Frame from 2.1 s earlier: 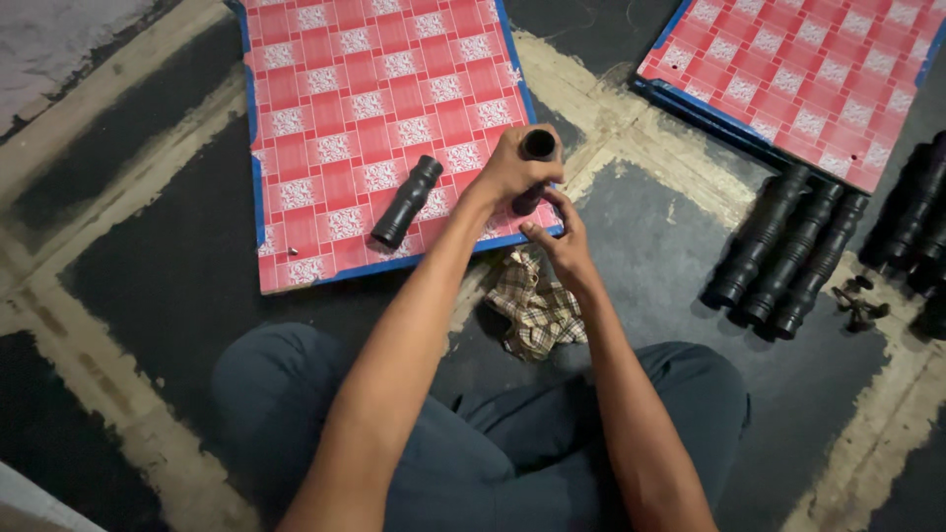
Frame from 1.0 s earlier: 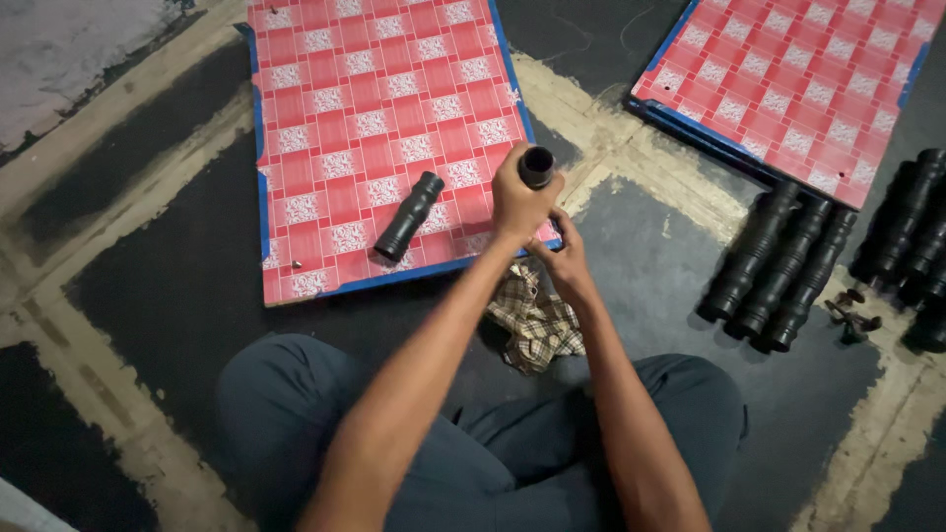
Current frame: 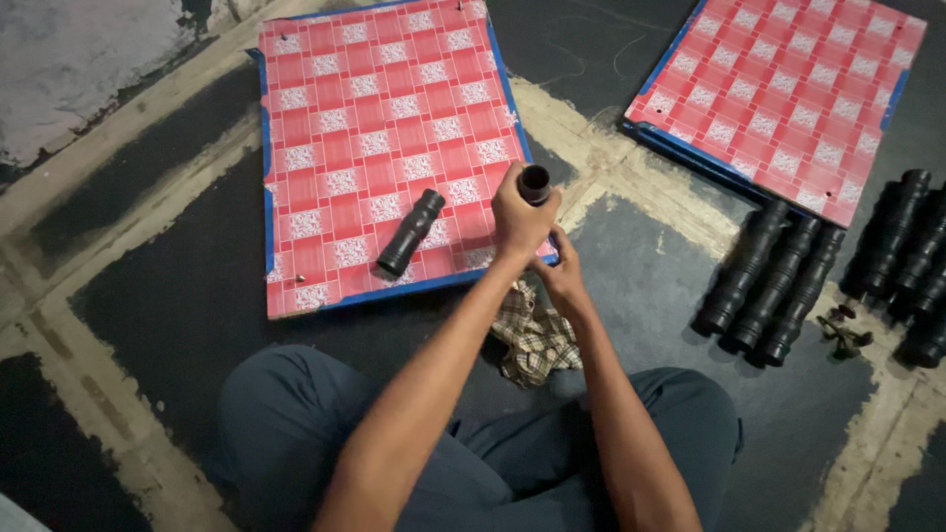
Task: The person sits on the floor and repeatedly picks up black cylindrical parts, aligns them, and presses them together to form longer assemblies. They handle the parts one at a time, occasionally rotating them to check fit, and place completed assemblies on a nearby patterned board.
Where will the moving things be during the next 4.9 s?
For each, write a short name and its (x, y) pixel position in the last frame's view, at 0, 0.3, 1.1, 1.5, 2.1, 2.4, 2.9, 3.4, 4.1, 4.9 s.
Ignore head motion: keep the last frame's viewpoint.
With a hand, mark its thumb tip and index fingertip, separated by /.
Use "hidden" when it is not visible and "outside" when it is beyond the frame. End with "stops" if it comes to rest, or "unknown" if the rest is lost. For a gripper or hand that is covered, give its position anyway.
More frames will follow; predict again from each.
red checkered board with blue edges: (390, 151) (390, 151) (384, 151) (370, 168) (358, 173) (358, 173) (358, 173) (377, 161) stops
beige plaid cloth: (534, 334) (534, 334) (534, 334) (534, 334) (550, 357) (555, 351) stops
left hand: (556, 186)/(538, 178) (558, 179)/(542, 181) (489, 246)/(480, 237) (493, 287)/(494, 285) (541, 389)/(556, 346) (507, 297)/(497, 282) (519, 248)/(507, 214) (519, 292)/(501, 212) (494, 274)/(500, 213) (498, 278)/(506, 211)
right hand: (525, 257)/(538, 221) (526, 257)/(538, 224) (520, 258)/(534, 223) (536, 220)/(557, 158) (508, 228)/(508, 184) (510, 230)/(508, 180) (529, 258)/(541, 227) (498, 200)/(509, 206) (498, 190)/(504, 204) (506, 188)/(516, 204)

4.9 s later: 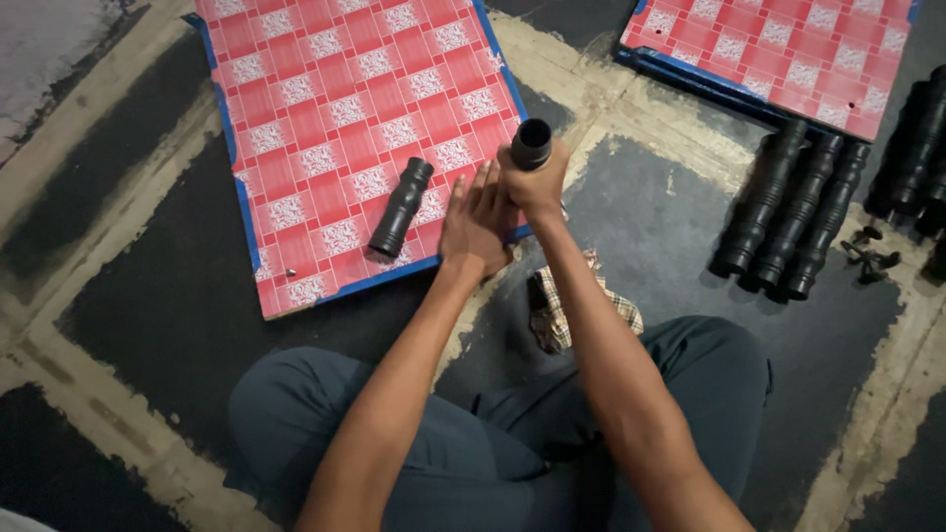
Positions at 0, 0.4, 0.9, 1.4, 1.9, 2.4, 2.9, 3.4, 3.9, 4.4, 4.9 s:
red checkered board with blue edges: (365, 130) (365, 130) (367, 133) (359, 138) (381, 126) (371, 107) stops
black leg segment with flat end: (401, 207) (401, 207) (401, 207) (401, 207) (401, 207) (404, 203) (502, 240) (570, 198) (544, 102) (532, 99) (552, 87)
left hand: (506, 244)/(506, 172) (512, 241)/(507, 170) (535, 200)/(518, 155) (554, 147)/(541, 150) (548, 187)/(524, 142) (412, 230)/(388, 215) (488, 269)/(486, 237) (529, 236)/(510, 189) (528, 177)/(503, 141) (524, 177)/(512, 156) (569, 134)/(540, 76)
right hand: (503, 147)/(516, 163) (500, 141)/(514, 158) (549, 215)/(553, 195) (536, 215)/(537, 203) (544, 215)/(544, 202) (564, 216)/(574, 211) (529, 267)/(544, 219) (588, 216)/(613, 162) (541, 112)/(563, 35) (515, 116)/(532, 38) (555, 178)/(580, 128)

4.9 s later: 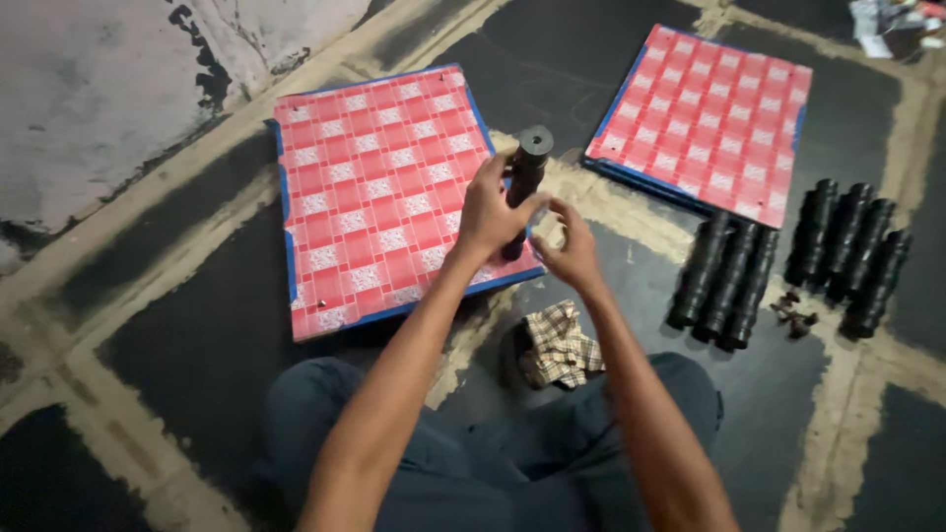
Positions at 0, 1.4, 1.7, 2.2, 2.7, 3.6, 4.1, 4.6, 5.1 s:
black leg segment with flat end: (529, 166) (533, 139) (538, 141) stops
left hand: (542, 196)/(520, 156) (530, 155)/(523, 127) (529, 155)/(525, 128) (540, 159)/(528, 125) (536, 154)/(526, 123) (539, 155)/(530, 120) stops
right hand: (533, 238)/(552, 201) (519, 266)/(536, 233) (518, 215)/(540, 174) (510, 201)/(525, 173) (507, 202)/(525, 177) (503, 203)/(526, 181) (513, 199)/(524, 174) (506, 203)/(523, 179) (506, 200)/(524, 178)

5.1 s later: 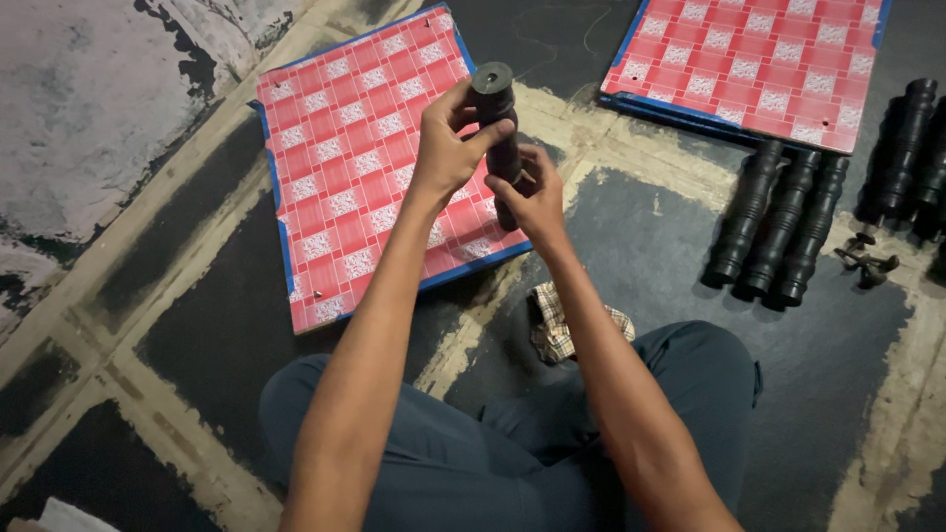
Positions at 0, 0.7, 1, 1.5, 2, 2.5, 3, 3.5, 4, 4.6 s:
left hand: (513, 129)/(499, 85) (518, 131)/(505, 87) (521, 126)/(501, 88) (527, 125)/(497, 93) (535, 130)/(505, 89) (524, 125)/(504, 86) (521, 121)/(504, 86) (533, 122)/(493, 97) stops
right hand: (488, 181)/(509, 152) (489, 181)/(515, 154) (497, 183)/(507, 152) (493, 196)/(516, 158) (506, 201)/(513, 175) (511, 197)/(517, 173) (509, 199)/(513, 177) (512, 197)/(515, 175) stops

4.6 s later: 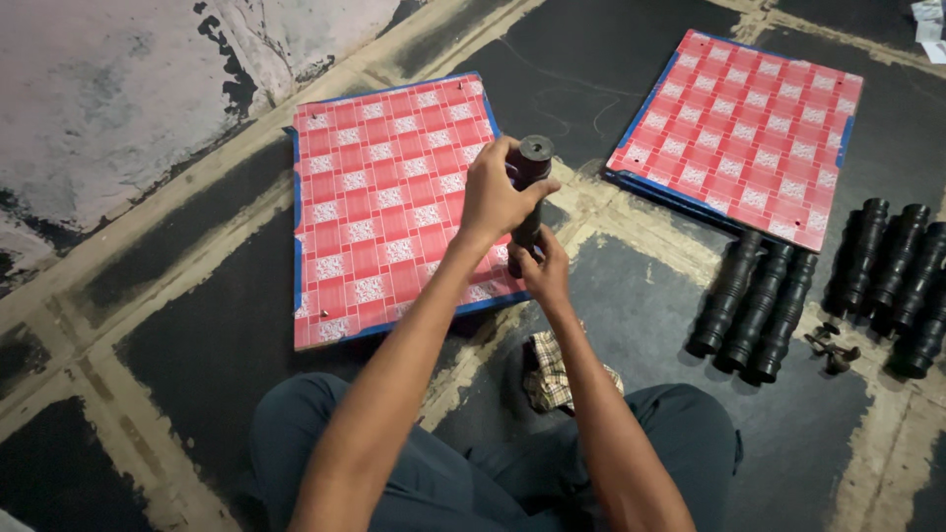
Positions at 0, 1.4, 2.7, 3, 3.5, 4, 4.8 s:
left hand: (557, 186)/(526, 159) (556, 183)/(523, 156) (550, 183)/(539, 154) (559, 196)/(537, 152) (546, 185)/(542, 136) (551, 184)/(533, 154) (551, 182)/(539, 150)

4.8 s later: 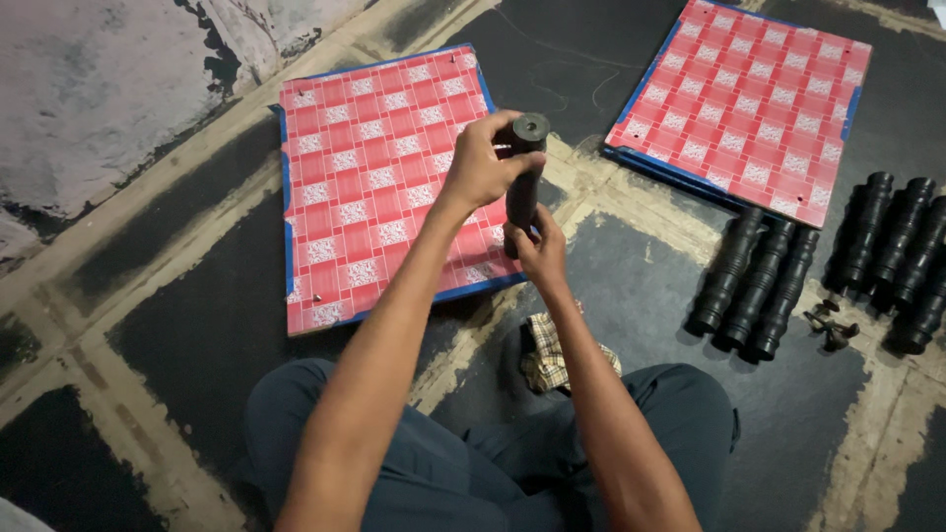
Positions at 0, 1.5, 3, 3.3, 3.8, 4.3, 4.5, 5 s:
left hand: (546, 158)/(535, 125) (549, 151)/(542, 131) (566, 137)/(552, 148) (564, 143)/(552, 153) (563, 173)/(540, 151) (446, 294)/(448, 307) (434, 297)/(438, 298) (478, 269)/(482, 269)
right hand: (511, 226)/(521, 205) (514, 227)/(519, 208) (511, 230)/(518, 211) (511, 229)/(517, 217) (514, 234)/(523, 210) (545, 261)/(541, 264) (542, 258)/(535, 263) (575, 213)/(569, 221)

